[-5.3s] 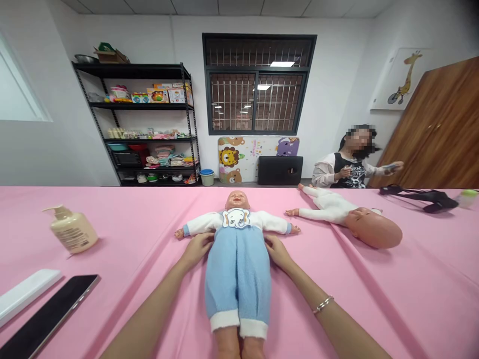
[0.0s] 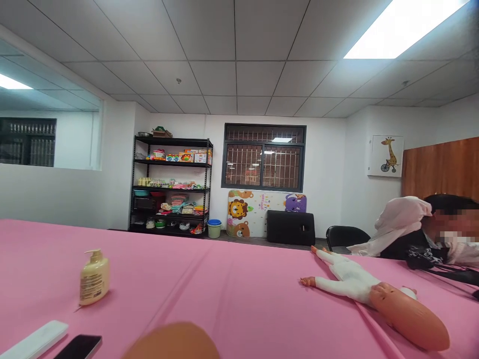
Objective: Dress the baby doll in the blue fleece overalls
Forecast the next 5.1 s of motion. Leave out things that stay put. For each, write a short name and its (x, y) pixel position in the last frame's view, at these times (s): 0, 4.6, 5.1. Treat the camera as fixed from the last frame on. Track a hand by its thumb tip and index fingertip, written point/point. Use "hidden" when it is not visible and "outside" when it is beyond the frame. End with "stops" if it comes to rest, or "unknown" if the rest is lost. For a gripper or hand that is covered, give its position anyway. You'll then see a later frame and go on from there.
baby doll in a white top with blue cuffs: hidden outside (254, 355)

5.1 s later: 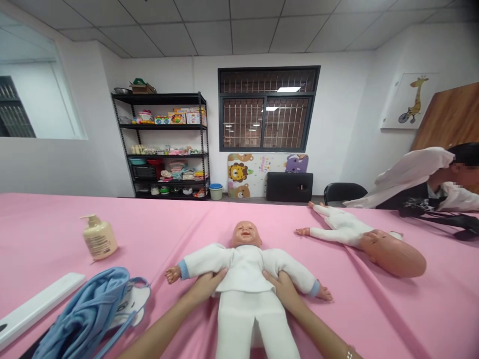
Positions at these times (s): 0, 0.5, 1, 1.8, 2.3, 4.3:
baby doll in a white top with blue cuffs: (248, 290) (248, 259) (248, 254) stops
left hand: (226, 269)/(226, 267) (231, 245)/(229, 245) (225, 245)/(226, 244) (224, 241)/(224, 249) (227, 242)/(231, 249) unknown
right hand: (264, 271)/(266, 276) (266, 241)/(268, 243) (265, 246)/(264, 245) (273, 252)/(271, 252) (276, 246)/(278, 241) unknown

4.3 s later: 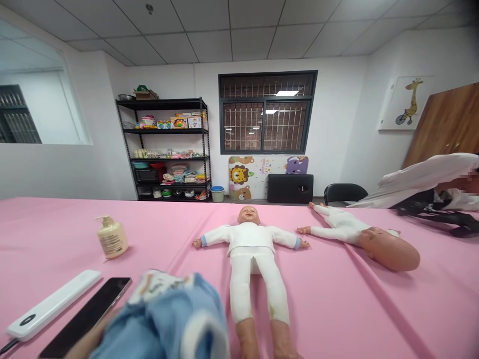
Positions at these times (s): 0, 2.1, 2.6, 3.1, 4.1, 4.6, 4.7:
blue fleece overalls: hidden (249, 324) (251, 292) (252, 281) (258, 295) (262, 301) (258, 299)

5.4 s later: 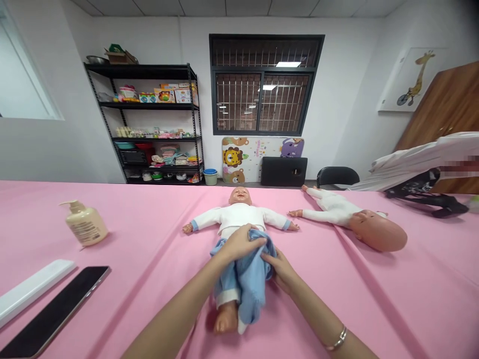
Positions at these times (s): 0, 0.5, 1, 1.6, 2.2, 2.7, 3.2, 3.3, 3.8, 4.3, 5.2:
baby doll in a white top with blue cuffs: (242, 231) (242, 232) (244, 234) (243, 231) (244, 243) (241, 244) (242, 243) (243, 243) (244, 244) stops
left hand: (262, 241)/(257, 233) (257, 244)/(254, 238) (256, 248)/(257, 237) (254, 238)/(258, 235) (224, 263)/(222, 248) (217, 265)/(219, 249) (216, 263)/(214, 245) (217, 264)/(216, 247) (217, 265)/(220, 248) stops
right hand: (259, 252)/(255, 241) (261, 246)/(256, 253) (265, 265)/(259, 253) (266, 261)/(263, 259) (272, 260)/(269, 247) (276, 263)/(276, 261) stops

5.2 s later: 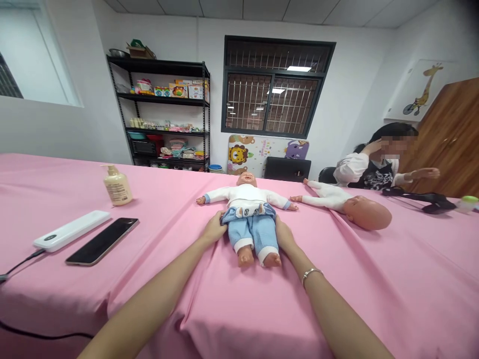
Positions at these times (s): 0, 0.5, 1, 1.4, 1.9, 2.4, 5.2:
baby doll in a white top with blue cuffs: (249, 211) (248, 211) (249, 212) (249, 212) (249, 211) (250, 212) (245, 221)
blue fleece overalls: (251, 228) (250, 228) (251, 228) (250, 228) (250, 229) (250, 229) (249, 241)
left hand: (227, 225)/(230, 213) (226, 224)/(229, 211) (227, 222)/(231, 215) (227, 222)/(231, 216) (227, 222)/(231, 217) (227, 221)/(232, 215) (228, 201)/(225, 198)

